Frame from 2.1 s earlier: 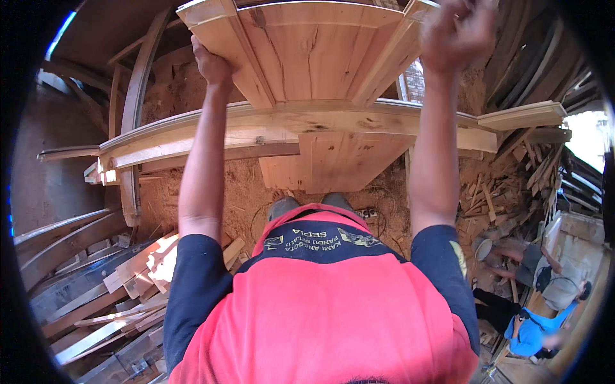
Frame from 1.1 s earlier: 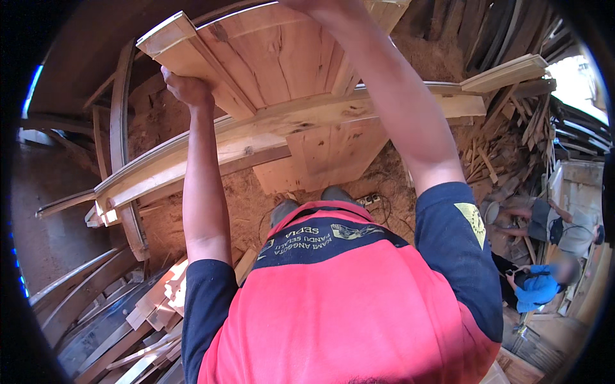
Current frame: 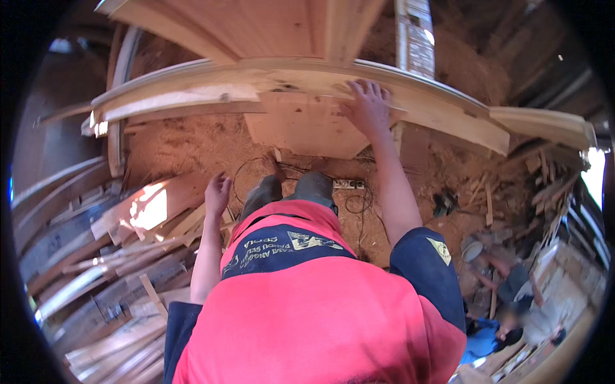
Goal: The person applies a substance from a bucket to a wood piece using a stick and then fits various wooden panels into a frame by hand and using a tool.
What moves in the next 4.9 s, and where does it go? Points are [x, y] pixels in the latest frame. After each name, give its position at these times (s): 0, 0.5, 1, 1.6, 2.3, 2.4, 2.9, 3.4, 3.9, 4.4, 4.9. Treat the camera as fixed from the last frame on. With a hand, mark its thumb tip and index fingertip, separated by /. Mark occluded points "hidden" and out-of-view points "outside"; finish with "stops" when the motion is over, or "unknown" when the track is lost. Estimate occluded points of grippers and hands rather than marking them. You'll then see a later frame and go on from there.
thin wooden panel: [322, 123] [253, 175] [118, 216] [111, 199] [106, 187] [109, 184] [119, 184] [132, 159] hidden hidden hidden
left hand: [228, 180]/[222, 175] [232, 206]/[230, 204] [191, 194]/[193, 192] [217, 229]/[221, 230] [189, 218]/[193, 218] [173, 209]/[179, 209] [95, 184]/[90, 179] [188, 170]/[190, 162] [222, 179]/[226, 172] [218, 183]/[228, 174] [227, 154]/[237, 147]
right hand: [346, 110]/[351, 89] [331, 166]/[329, 155] [188, 191]/[185, 180] [126, 185]/[125, 179] [114, 177]/[112, 173] [122, 178]/[121, 172] [291, 177]/[297, 175] [251, 240]/[253, 240] [286, 248]/[287, 248] [247, 249]/[245, 247] [189, 213]/[187, 213]

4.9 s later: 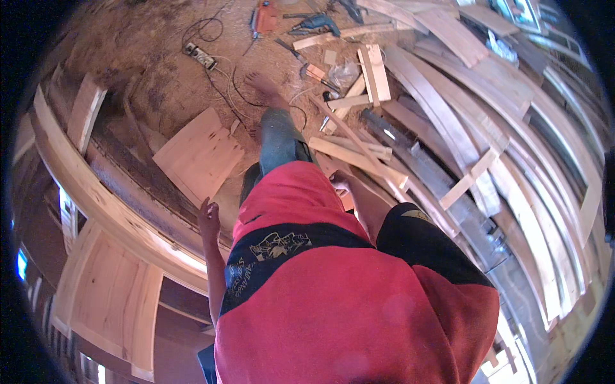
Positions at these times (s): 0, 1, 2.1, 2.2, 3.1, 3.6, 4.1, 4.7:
left hand: [215, 205]/[209, 198] [218, 209]/[218, 209] [208, 182]/[210, 182] [200, 184]/[202, 184] [200, 179]/[205, 178] [195, 175]/[204, 175] [189, 177]/[196, 180] [167, 170]/[176, 168]
right hand: [324, 184]/[328, 184] [281, 99]/[284, 98] [158, 72]/[164, 71] [182, 62]/[188, 60] [190, 57]/[197, 53] [193, 53]/[198, 51] [183, 56]/[191, 54] [126, 110]/[130, 109]

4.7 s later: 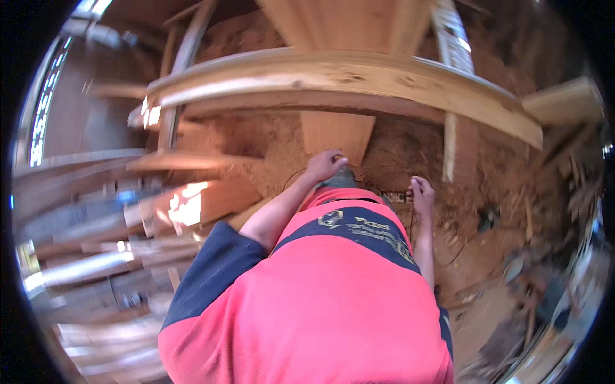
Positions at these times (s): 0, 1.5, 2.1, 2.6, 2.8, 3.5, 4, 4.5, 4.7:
thin wooden panel: [192, 161] [192, 161] [171, 160] [185, 173] [188, 170] [200, 166] stops
left hand: [346, 159]/[341, 157] [299, 213]/[300, 215] [160, 149]/[159, 164] [165, 166]/[160, 172] [162, 166]/[158, 173] [173, 91]/[163, 91] [317, 99]/[316, 93] [372, 156]/[380, 149] [397, 159]/[407, 156]
right hand: [413, 180]/[411, 179] [403, 109]/[407, 88] [371, 134]/[372, 127] [343, 146]/[348, 141] [341, 143]/[346, 139] [344, 178]/[346, 176] [361, 203]/[360, 204] [362, 236]/[361, 235] [334, 234]/[332, 234]

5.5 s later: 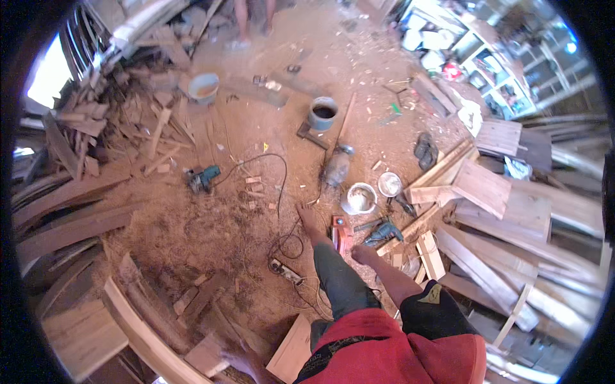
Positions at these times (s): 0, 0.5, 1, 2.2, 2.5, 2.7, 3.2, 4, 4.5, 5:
wide bevelled wooden panel with dark knots: [291, 350] [291, 350] [291, 350] [291, 350] [305, 354] [306, 352] [326, 347] [292, 245] [220, 303] [172, 354]
dark-handled hatchet: [310, 136] [310, 136] [302, 141] [222, 350] stops
left hand: [240, 343]/[219, 350] [255, 315]/[239, 321] [263, 327]/[249, 332] [291, 369]/[285, 374] [281, 360]/[270, 364] [276, 360]/[271, 361] [313, 351]/[312, 352] [302, 336]/[270, 325] outside unknown
right hand: [352, 256]/[353, 253] [316, 161]/[321, 155] [309, 154]/[316, 151] [241, 342]/[227, 334] [241, 338]/[221, 335] [249, 341]/[228, 340] [304, 312]/[291, 309] [292, 213]/[294, 216] [235, 163]/[231, 170] [120, 285]/[116, 266]

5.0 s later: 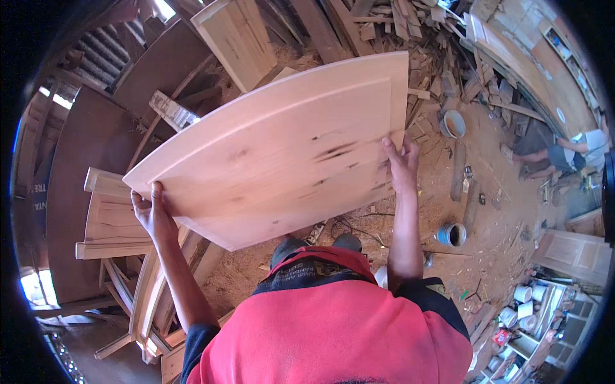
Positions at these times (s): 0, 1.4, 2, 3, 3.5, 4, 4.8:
wide bevelled wooden panel with dark knots: [283, 154] [271, 118] [300, 94] [194, 103] [189, 115] [199, 108] [190, 119]
left hand: [156, 181]/[143, 185] [148, 147]/[147, 115] [186, 138]/[193, 134] [152, 83]/[138, 102] [156, 84]/[143, 96] [149, 94]/[137, 102] [149, 91]/[136, 99]
right hand: [385, 139]/[385, 128] [402, 112]/[391, 110] [438, 86]/[436, 76] [259, 19]/[275, 5] [241, 45]/[249, 33] [216, 57]/[222, 52] [215, 56]/[218, 53]

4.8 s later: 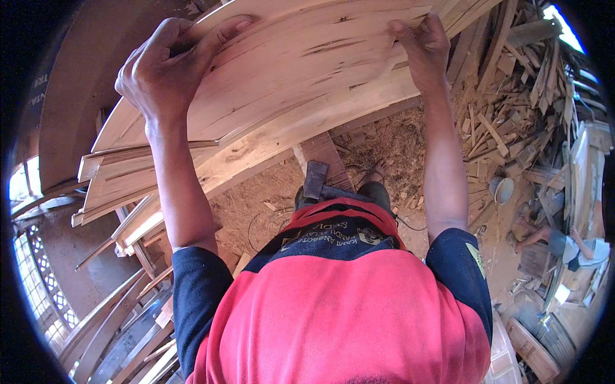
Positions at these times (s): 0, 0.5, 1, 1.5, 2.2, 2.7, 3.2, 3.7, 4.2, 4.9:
wide bevelled wooden panel with dark knots: [283, 72] [291, 68] [313, 40] [301, 36] [295, 33] [303, 26] [292, 21] [303, 27] [296, 27] [293, 27]
short grooved wooden rail: [466, 13] [466, 13] [425, 19] [416, 17] [418, 19] [420, 18] [419, 16] [437, 15] hidden hidden
left hand: [233, 26]/[193, 35] [231, 28]/[190, 39] [211, 27]/[182, 43] [207, 27]/[173, 45] [199, 23]/[165, 43] [201, 16]/[173, 35] [185, 15]/[157, 33] [213, 17]/[176, 32] [201, 25]/[169, 40] [186, 32]/[159, 45]
right hand: [397, 24]/[401, 17] [430, 14]/[436, 13] outside outside outside outside outside outside unknown

